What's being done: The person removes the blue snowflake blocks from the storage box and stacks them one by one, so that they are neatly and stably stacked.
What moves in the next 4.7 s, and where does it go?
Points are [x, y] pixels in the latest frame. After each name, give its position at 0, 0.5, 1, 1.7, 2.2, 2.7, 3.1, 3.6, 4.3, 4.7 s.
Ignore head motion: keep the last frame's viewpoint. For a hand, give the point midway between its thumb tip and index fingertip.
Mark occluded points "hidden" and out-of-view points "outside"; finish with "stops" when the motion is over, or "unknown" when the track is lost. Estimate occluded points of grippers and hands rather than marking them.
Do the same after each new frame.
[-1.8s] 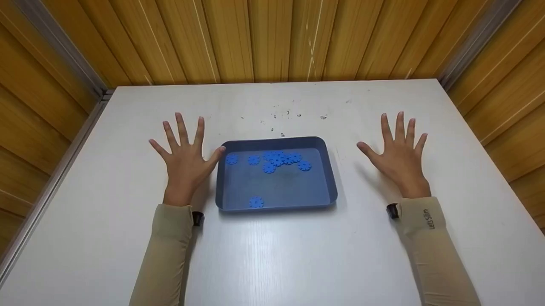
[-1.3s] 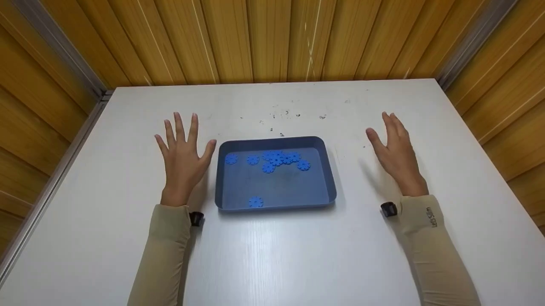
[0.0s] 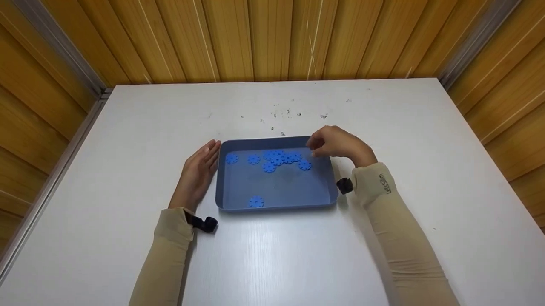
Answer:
blue snowflake block: [305, 166] [305, 166] [303, 166] [301, 167] [301, 168] [301, 166] [303, 162] [309, 157] [318, 155] [325, 154]
left hand: [216, 147] [220, 149] [225, 154] stops
right hand: [315, 154] [308, 161] [307, 166] [306, 169] [306, 167] [305, 163] [308, 160] [314, 155] [325, 153] [332, 152]

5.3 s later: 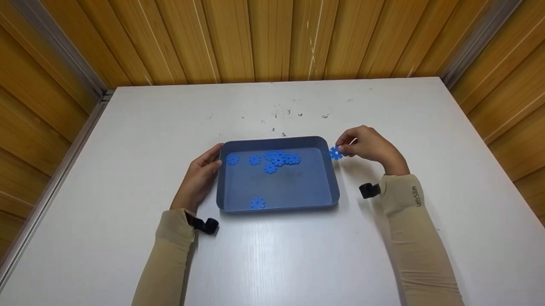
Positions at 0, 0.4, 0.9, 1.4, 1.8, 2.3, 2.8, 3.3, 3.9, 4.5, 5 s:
blue snowflake block: [336, 153] [344, 154] [352, 160] stops
right hand: [344, 152] [352, 154] [361, 158] [364, 161] [364, 160] [363, 157] [355, 146] [338, 138] [313, 145] [300, 154] [297, 159]

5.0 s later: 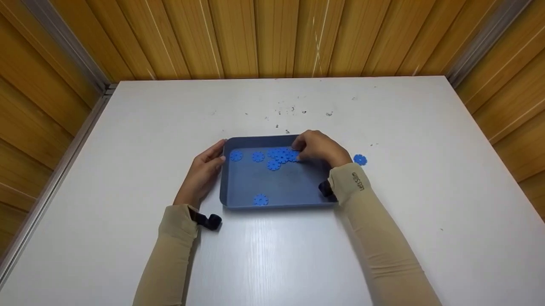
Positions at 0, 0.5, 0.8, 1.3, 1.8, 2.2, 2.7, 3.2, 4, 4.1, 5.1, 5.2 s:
blue snowflake block: [297, 156] [298, 158] [299, 159] [300, 158] [304, 150] [313, 146] [327, 142] [339, 147] [356, 154] [357, 155] [360, 158] [360, 159]
right hand: [300, 157] [300, 160] [301, 160] [304, 156] [311, 149] [320, 145] [336, 142] [347, 146] [365, 153] [366, 154] [370, 159] [369, 159]

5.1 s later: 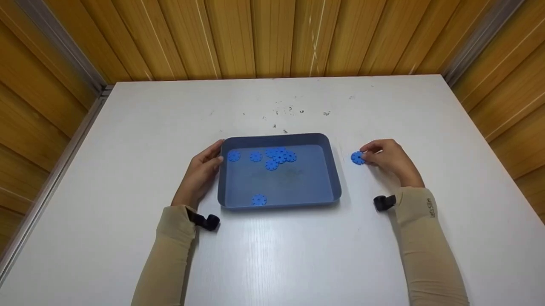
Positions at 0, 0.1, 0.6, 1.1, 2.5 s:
right hand: [367, 157] [367, 157] [366, 156] [364, 153] [324, 141]

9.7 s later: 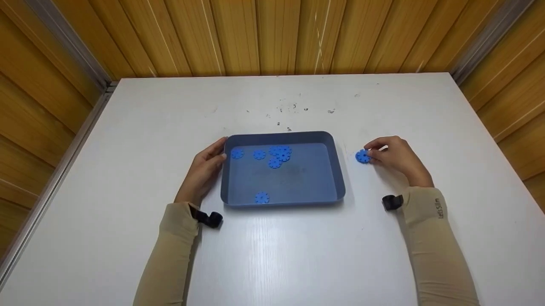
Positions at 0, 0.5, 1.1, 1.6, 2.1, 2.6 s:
right hand: [372, 154] [372, 155] [372, 154] [369, 148] [362, 142] [344, 137]

